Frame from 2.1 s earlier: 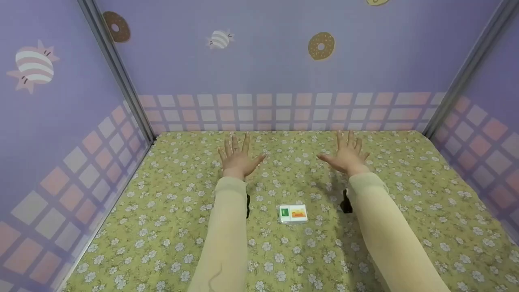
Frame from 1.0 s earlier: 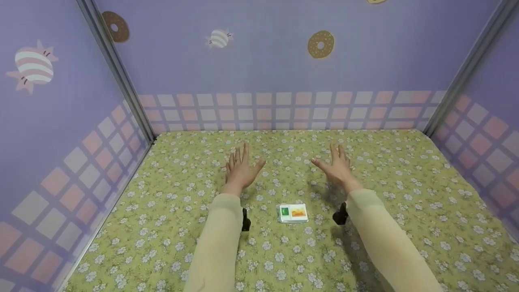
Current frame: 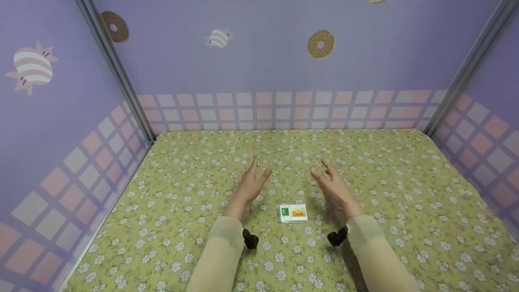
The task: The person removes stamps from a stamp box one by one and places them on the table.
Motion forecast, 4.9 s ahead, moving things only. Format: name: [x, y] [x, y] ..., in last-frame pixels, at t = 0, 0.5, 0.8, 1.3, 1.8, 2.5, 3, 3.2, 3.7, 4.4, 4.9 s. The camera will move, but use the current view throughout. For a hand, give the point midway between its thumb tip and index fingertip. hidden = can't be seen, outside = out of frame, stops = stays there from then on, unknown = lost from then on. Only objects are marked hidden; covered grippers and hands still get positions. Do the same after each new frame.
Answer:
left hand: [260, 157] [269, 172] [272, 181] [277, 193] [280, 203] [281, 210] stops
right hand: [314, 161] [308, 174] [303, 183] [302, 191] [299, 199] [296, 206] stops

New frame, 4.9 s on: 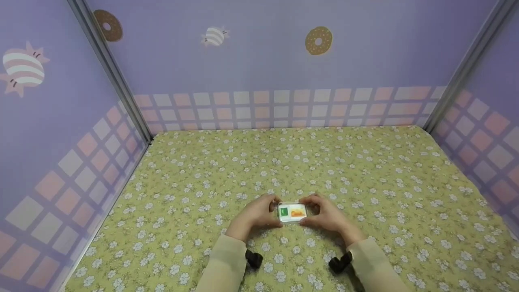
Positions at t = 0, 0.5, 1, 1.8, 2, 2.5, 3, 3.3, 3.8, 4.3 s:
clear plastic box lid: [293, 211] [293, 210] [300, 210] [322, 208] [326, 209] stops
right hand: [295, 208] [297, 208] [305, 205] [327, 202] [330, 203] stops

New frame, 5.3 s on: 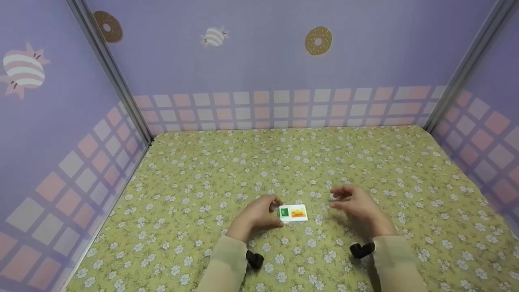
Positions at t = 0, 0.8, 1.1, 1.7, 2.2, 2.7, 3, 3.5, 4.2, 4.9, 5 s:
orange and yellow stamp: [298, 213] [298, 213] [298, 213] [298, 213] [297, 213] [297, 211] [297, 211] [297, 209] [297, 208] [298, 203] [299, 200]
right hand: [327, 195] [301, 194] [294, 197] [295, 205] [296, 206] [296, 206] [296, 205] [297, 205] [297, 203] [298, 193] [298, 192]

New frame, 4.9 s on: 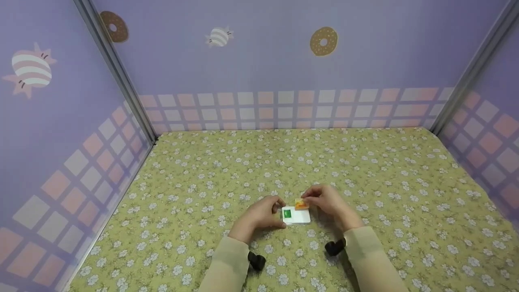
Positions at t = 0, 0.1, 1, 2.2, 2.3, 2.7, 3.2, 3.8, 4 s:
orange and yellow stamp: [301, 204] [302, 202] [308, 198] stops

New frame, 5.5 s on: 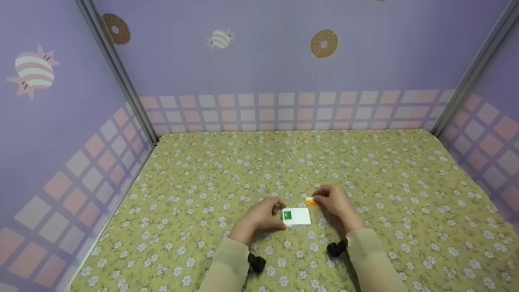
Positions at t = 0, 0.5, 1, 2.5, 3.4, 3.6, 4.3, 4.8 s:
right hand: [311, 193] [310, 191] [304, 190] [283, 209] [285, 208] stops

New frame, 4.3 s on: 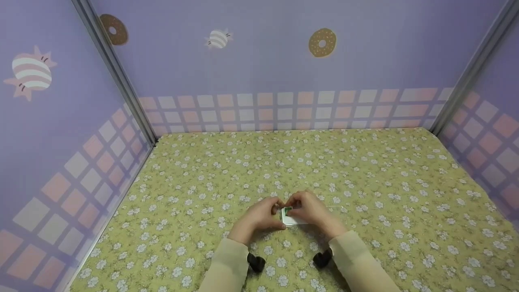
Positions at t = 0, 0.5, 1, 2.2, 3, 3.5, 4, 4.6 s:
green stamp: [288, 213] [288, 212] [290, 211] [294, 200] stops
right hand: [283, 207] [284, 204] [285, 204] [291, 193] stops

